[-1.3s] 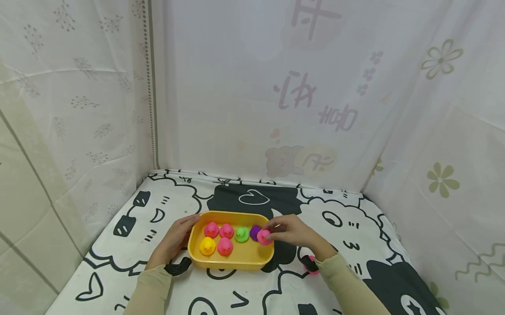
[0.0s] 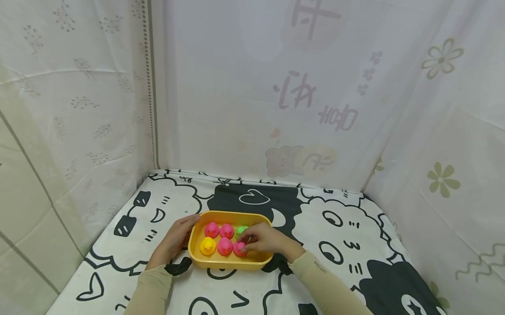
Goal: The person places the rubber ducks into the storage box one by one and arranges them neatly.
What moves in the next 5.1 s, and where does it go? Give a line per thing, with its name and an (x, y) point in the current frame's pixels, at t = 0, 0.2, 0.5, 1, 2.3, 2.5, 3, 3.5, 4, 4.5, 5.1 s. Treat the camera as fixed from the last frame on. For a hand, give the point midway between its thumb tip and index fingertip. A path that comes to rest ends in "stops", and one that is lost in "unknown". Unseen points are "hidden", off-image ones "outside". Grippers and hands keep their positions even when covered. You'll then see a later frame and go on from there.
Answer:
pink rubber duck: (313, 264) (313, 264) (313, 264) (313, 264) (313, 264) (313, 264) (314, 264) (314, 265) (315, 264) (313, 258) (299, 241)
right hand: (233, 249) (233, 250) (233, 250) (236, 245) (294, 245) (301, 257) (310, 265) (311, 266) (314, 264) (312, 257) (297, 242)

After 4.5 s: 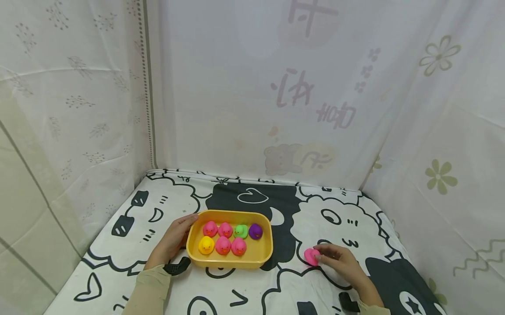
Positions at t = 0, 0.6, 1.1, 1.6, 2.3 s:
pink rubber duck: (312, 256) (298, 239) (271, 232) (253, 244) hidden
right hand: (310, 255) (295, 240) (267, 231) (247, 243) unknown

